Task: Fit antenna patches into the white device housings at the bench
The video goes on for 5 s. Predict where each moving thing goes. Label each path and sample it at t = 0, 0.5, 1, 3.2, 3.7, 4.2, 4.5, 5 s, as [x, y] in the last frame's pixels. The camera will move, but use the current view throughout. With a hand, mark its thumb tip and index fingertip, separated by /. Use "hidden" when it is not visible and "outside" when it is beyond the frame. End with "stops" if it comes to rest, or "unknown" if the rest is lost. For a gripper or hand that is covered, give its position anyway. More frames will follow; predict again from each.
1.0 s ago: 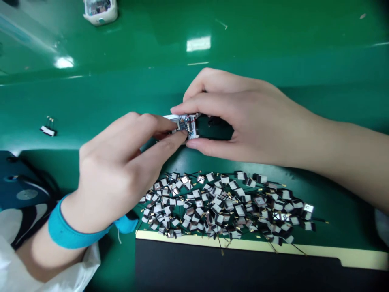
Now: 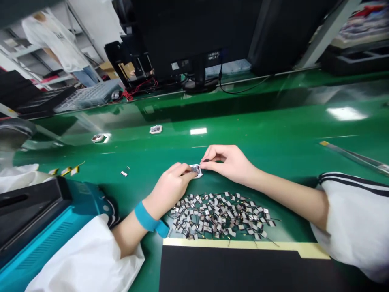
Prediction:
right hand: [199, 166]/[209, 164] [197, 168]/[204, 172] [196, 167]/[209, 170] unknown

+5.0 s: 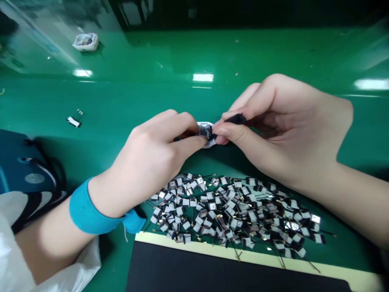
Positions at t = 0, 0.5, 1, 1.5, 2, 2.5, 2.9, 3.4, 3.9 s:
white device housing with circuit board: [205, 134] [205, 135] [204, 137] [203, 131] [218, 137] [202, 126] [204, 131] [206, 123] [204, 118]
black antenna patch with thin lead: [235, 121] [229, 128] [228, 128] [282, 76] hidden hidden hidden hidden hidden
left hand: [202, 141]/[207, 144] [203, 140]/[200, 151] [203, 141]/[201, 147] [195, 143]/[214, 124] [214, 151]/[240, 93] [210, 142]/[214, 82] [214, 147]/[214, 83] [207, 140]/[206, 82] [212, 137]/[202, 79]
right hand: [216, 127]/[248, 132] [211, 131]/[249, 142] [203, 141]/[247, 142] [260, 88]/[270, 97] [227, 147]/[226, 138] [212, 119]/[212, 116] [202, 121]/[210, 123] [216, 110]/[204, 113] [204, 107]/[200, 110]

